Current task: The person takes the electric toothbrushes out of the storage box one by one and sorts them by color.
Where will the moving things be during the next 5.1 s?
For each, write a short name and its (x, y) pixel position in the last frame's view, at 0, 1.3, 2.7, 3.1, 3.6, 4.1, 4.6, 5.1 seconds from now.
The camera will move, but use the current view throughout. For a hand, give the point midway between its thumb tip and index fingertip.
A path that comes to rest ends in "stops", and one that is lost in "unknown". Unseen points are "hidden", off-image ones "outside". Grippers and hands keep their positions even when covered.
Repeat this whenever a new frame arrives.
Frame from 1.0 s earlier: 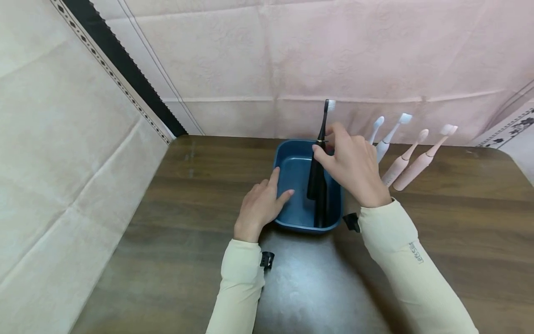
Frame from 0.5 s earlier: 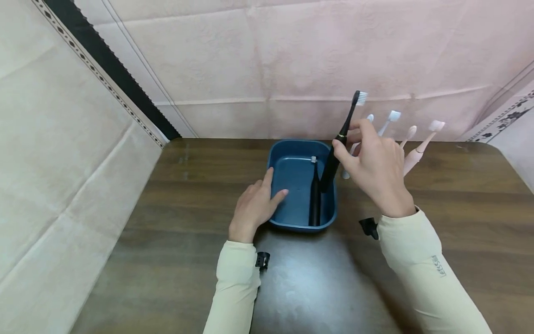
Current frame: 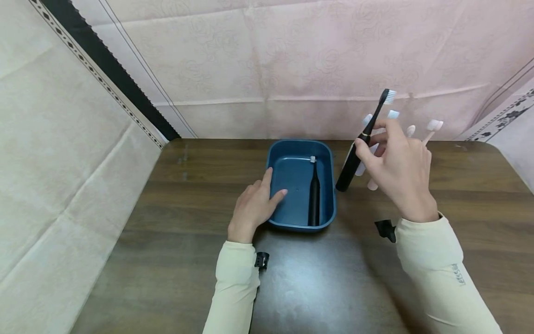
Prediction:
black electric toothbrush with gold ring: (359, 149) (392, 153) (359, 176) stops
right hand: (364, 133) (396, 138) (359, 164) (358, 166) (358, 168) (358, 171) stops

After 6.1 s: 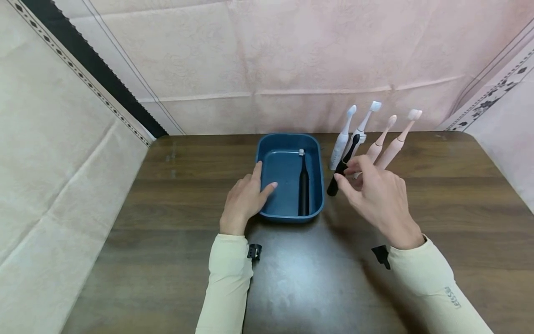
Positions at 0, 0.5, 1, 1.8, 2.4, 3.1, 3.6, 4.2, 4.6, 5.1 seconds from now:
right hand: (341, 171) (295, 163) (295, 154) (292, 150) (290, 156) (293, 167) (299, 173) (299, 175) (298, 176) (295, 175)

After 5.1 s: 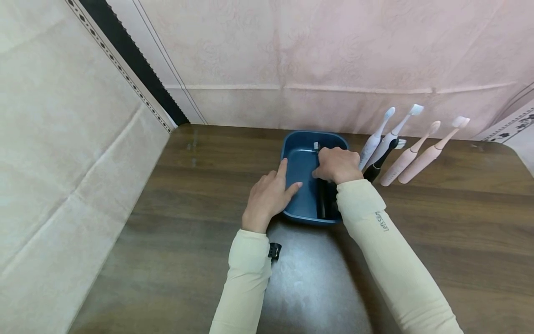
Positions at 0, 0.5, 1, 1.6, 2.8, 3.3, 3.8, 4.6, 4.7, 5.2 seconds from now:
black electric toothbrush: (320, 184) (318, 179) (319, 166) (320, 161) (351, 148) (361, 147) (374, 149) (413, 152) (416, 152) (423, 154)
right hand: (319, 176) (317, 170) (319, 158) (321, 154) (350, 138) (359, 138) (371, 141) (410, 145) (413, 145) (422, 149)

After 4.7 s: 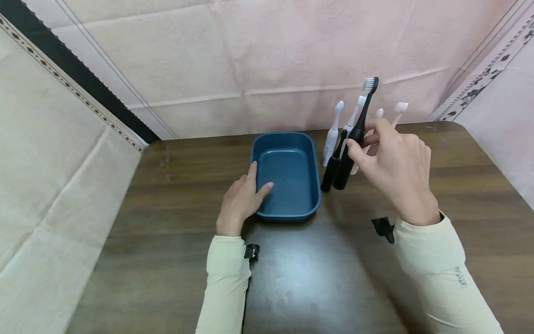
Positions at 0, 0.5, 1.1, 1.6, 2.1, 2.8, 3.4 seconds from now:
black electric toothbrush: (355, 141) (362, 142) (367, 144) (363, 141) (356, 148) (355, 151) (354, 152)
right hand: (356, 135) (365, 137) (368, 138) (365, 137) (358, 143) (356, 147) (356, 150)

